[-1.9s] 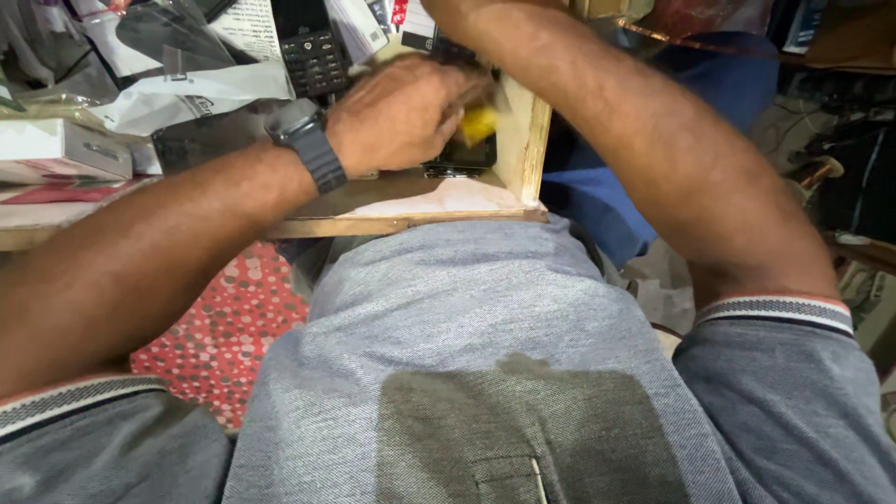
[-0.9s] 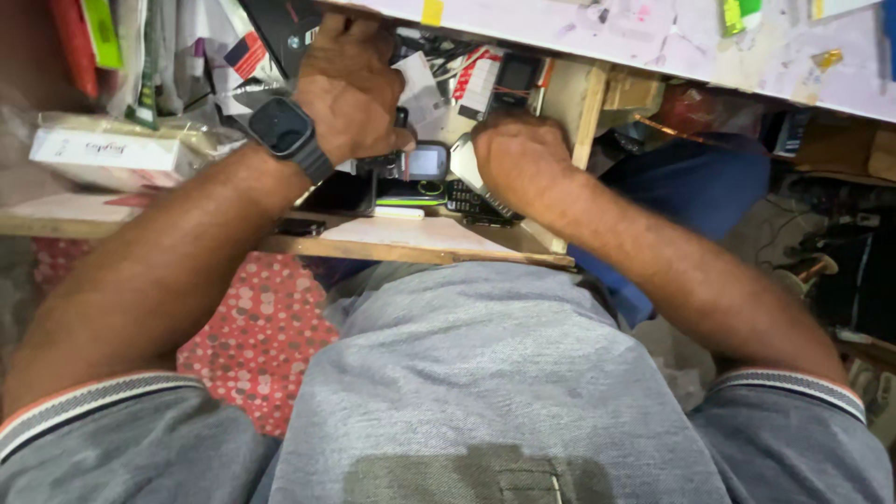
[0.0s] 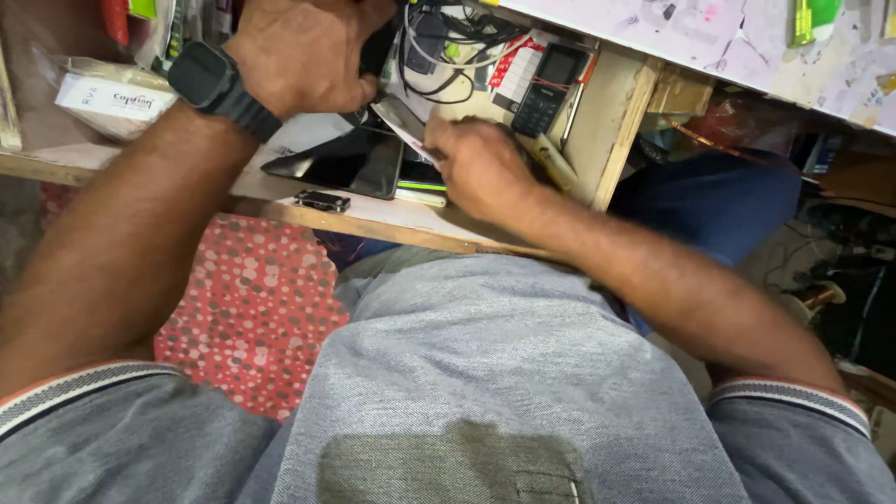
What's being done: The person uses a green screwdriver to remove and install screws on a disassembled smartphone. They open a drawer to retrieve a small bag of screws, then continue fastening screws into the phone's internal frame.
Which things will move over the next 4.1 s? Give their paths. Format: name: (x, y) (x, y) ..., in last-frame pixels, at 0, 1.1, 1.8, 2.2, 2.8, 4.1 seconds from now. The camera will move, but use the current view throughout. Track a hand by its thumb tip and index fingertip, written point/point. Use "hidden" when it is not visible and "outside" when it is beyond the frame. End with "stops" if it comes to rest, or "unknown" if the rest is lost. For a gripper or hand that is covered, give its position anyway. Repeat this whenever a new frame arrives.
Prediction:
black keypad phone: (549, 90) (551, 81) (508, 163) stops
small white card: (406, 130) (456, 98) (447, 129) (418, 127) stops
tangle of black and white cables: (441, 53) (451, 32) (472, 24) (481, 19) (488, 23) hidden
left hand: (366, 76)/(381, 11) (401, 59)/(397, 48) (438, 140)/(466, 117) (470, 98)/(465, 83) (478, 76)/(485, 56) (458, 29)/(465, 58)
right hand: (444, 153)/(432, 140) (499, 153)/(497, 127) (531, 154)/(537, 146) (530, 71)/(529, 72) (512, 63)/(517, 53) (511, 94)/(509, 80)

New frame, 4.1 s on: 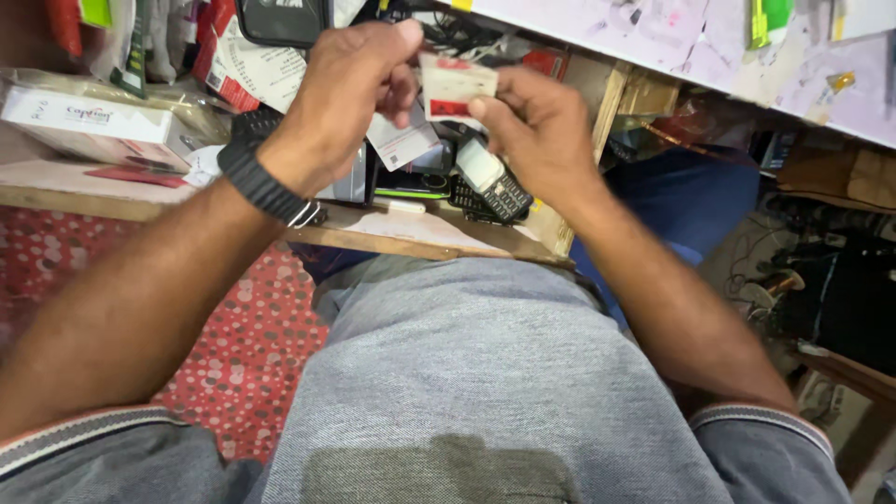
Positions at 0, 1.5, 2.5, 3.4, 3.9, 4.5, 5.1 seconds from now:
wooden drawer: (287, 157) (192, 145) (190, 122) stops
small red and white bag of screws: (456, 91) (497, 30) outside outside outside outside outside
left hand: (413, 43)/(423, 71) (325, 216)/(257, 154) (364, 3)/outside outside outside outside outside
right hand: (471, 102)/(469, 89) (588, 44)/(572, 21) outside/(368, 2) outside outside outside outside

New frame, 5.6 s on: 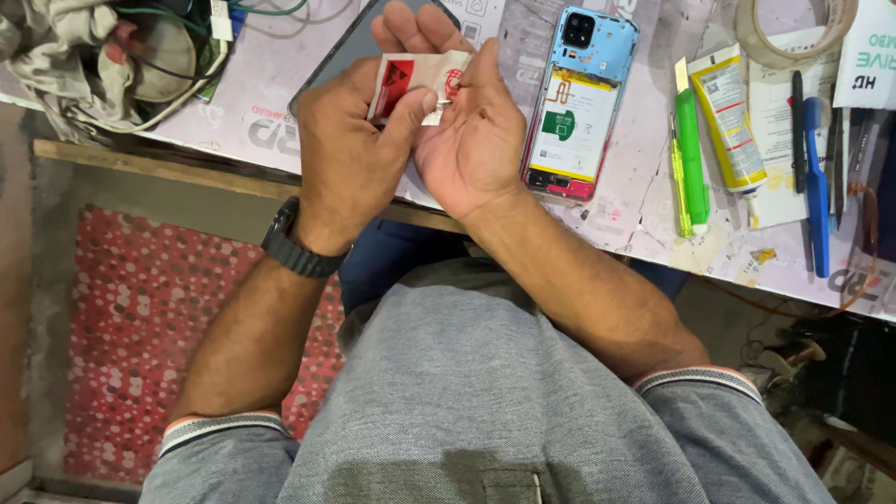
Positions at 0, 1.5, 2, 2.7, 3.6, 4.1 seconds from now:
small red and white bag of screws: (419, 87) (287, 72) (280, 75) (300, 87) (287, 107) (297, 67)
green precision screwdriver: (679, 179) (679, 179) (679, 179) (679, 179) (679, 179) (651, 185)
left hand: (428, 92)/(417, 79) (249, 50)/(283, 53) (248, 52)/(278, 62) (294, 66)/(297, 72) (270, 135)/(227, 92) (296, 68)/(271, 58)
right hand: (498, 42)/(424, 26) (416, 61)/(438, 108) (420, 113)/(426, 102) (465, 94)/(458, 86) (647, 185)/(663, 165) (653, 194)/(644, 162)

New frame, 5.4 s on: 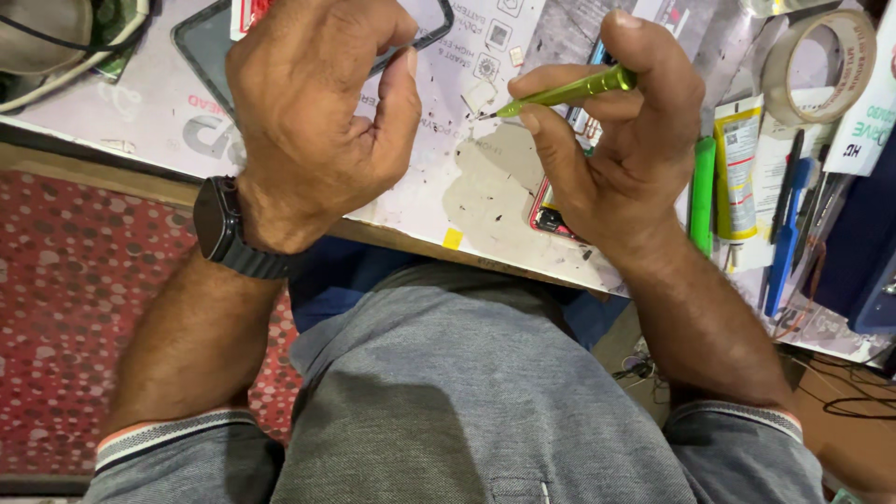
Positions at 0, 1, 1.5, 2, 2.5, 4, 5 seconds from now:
green precision screwdriver: (563, 92) (635, 76) (647, 96) (645, 140) (740, 229) (708, 264) (705, 255)
left hand: (381, 59)/(392, 49) (506, 161)/(505, 133) (504, 150)/(483, 144) (497, 160)/(479, 129) (464, 170)/(474, 127) (436, 157)/(445, 122) (521, 231)/(544, 187)
right hand: (533, 112)/(628, 47) (620, 79)/outside (609, 100)/(763, 4) (591, 149)/(763, 85) (684, 223)/(843, 205) (654, 251)/(782, 270) (657, 266)/(703, 242)

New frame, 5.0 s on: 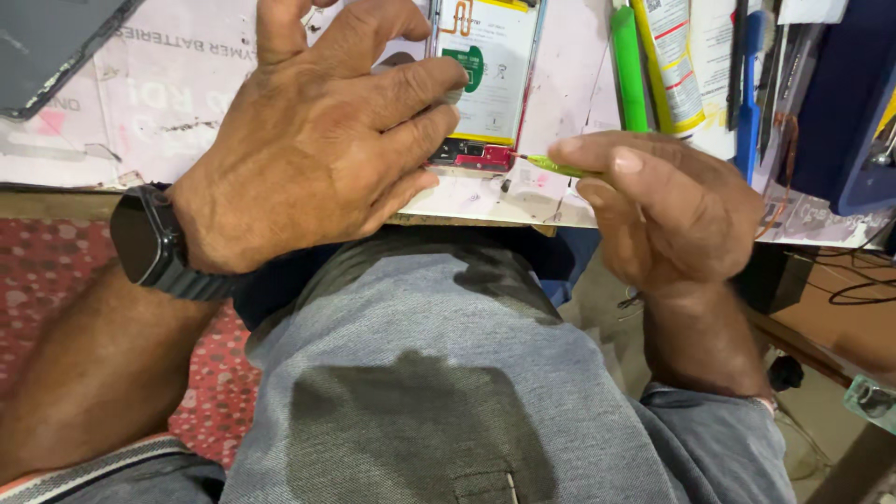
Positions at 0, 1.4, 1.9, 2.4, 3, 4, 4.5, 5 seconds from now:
green precision screwdriver: (567, 167) (575, 177) (647, 149) (392, 81) (340, 90) (426, 74) (476, 80) (505, 77)
left hand: (421, 177)/(432, 118) (411, 158)/(435, 118) (389, 144)/(395, 76) outside outside (343, 118)/(320, 92) (326, 94)/(301, 86) (316, 92)/(299, 83)
right hand: (576, 193)/(617, 151) (553, 192)/(594, 150) (617, 137)/(726, 57) (400, 84)/outside (336, 92)/outside (429, 76)/outside (487, 80)/outside (521, 73)/outside

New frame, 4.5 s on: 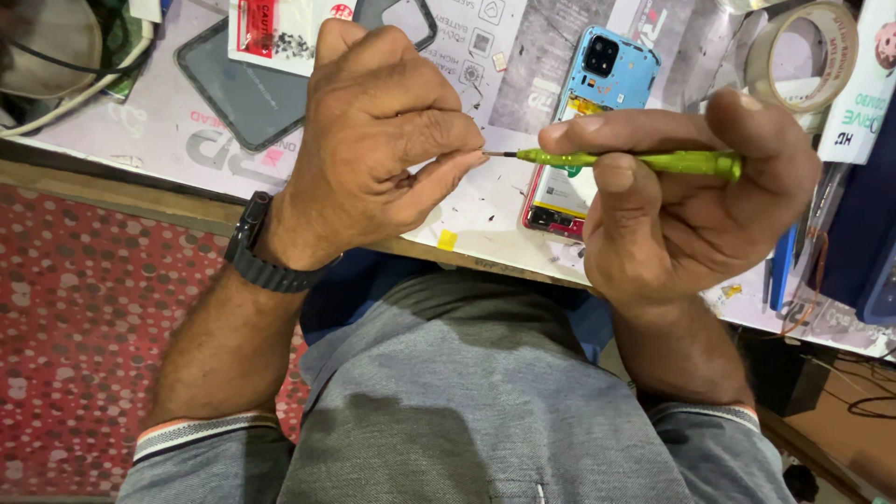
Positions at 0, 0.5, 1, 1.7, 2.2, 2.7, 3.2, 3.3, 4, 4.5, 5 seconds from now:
green precision screwdriver: (619, 161) (632, 162) (638, 145) (634, 143) (634, 143) (622, 152) (625, 156) (651, 180) (659, 275) (633, 262) (624, 260)
left hand: (480, 153)/(473, 146) (476, 150)/(475, 144) (498, 176)/(474, 158) (497, 180)/(473, 160) (500, 175)/(472, 162) (496, 162)/(467, 148) (489, 167)/(459, 129) (479, 167)/(457, 123) (432, 157)/(443, 125) (430, 160)/(440, 133) (428, 159)/(441, 136)
right hand: (617, 161)/(737, 101) (641, 160)/(770, 108) (650, 149)/(770, 84) (642, 152)/(761, 59) (639, 148)/(759, 62) (618, 155)/(750, 86) (620, 161)/(752, 97) (647, 180)/(782, 128) (639, 279)/(727, 265) (614, 260)/(685, 236) (607, 258)/(677, 232)

